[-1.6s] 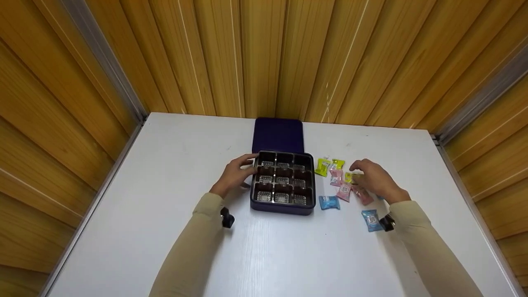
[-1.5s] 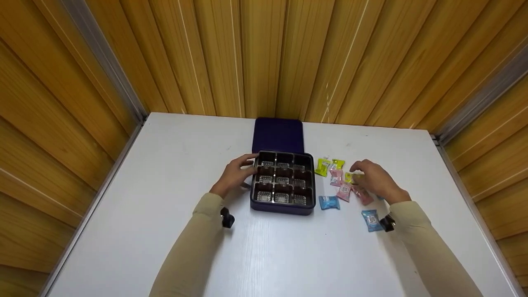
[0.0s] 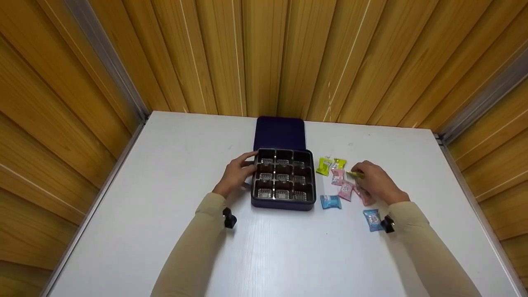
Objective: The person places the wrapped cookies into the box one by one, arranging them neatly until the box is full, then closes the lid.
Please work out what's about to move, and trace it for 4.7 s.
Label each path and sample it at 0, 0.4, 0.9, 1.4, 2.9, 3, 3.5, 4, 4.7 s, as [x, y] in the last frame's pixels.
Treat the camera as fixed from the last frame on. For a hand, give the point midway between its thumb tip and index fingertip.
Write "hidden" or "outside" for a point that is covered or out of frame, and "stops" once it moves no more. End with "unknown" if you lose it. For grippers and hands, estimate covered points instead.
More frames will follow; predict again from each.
yellow wrapped cookie: [354, 174] [354, 173] [355, 173] [355, 170] [346, 165] [346, 165] [340, 164] [334, 163] [324, 164]
right hand: [357, 179] [358, 177] [359, 175] [359, 174] [352, 170] [351, 169] [346, 168] [338, 167] [328, 168]

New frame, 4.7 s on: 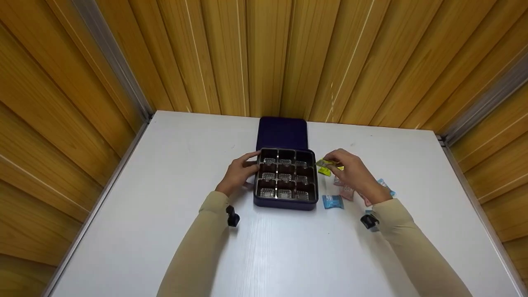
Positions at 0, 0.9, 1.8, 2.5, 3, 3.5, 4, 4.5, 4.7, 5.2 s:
yellow wrapped cookie: [326, 164] [311, 167] [295, 170] [281, 174] [273, 180] [268, 185] [266, 189] stops
right hand: [330, 168] [317, 170] [302, 174] [286, 178] [277, 185] [273, 189] [270, 191] stops

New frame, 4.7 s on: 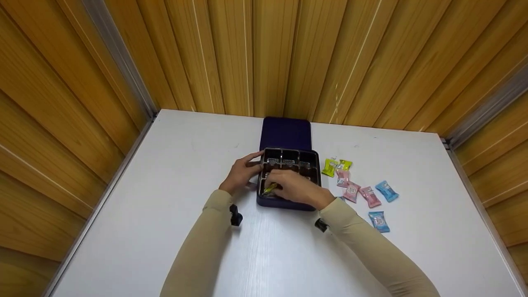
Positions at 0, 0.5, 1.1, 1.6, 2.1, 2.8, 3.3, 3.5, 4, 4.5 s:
right hand: [272, 194] [272, 194] [275, 191] [281, 189] [293, 185] [311, 174] [325, 169] [329, 168] [340, 167] [344, 170]

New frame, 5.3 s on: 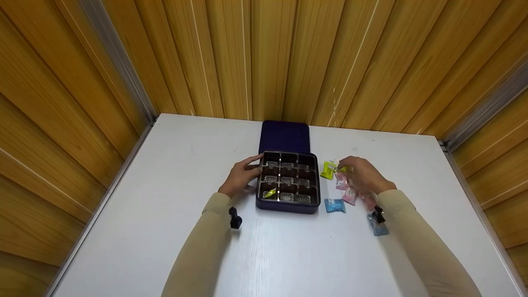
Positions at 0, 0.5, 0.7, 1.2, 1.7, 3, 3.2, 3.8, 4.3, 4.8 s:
yellow wrapped cookie: [346, 169] [344, 170] [342, 171] [342, 169] [347, 169] [347, 168] [346, 168] [341, 166] [337, 162] [332, 161]
right hand: [346, 176] [348, 175] [348, 175] [347, 174] [350, 173] [349, 171] [348, 171] [345, 167] [339, 165] [336, 164]

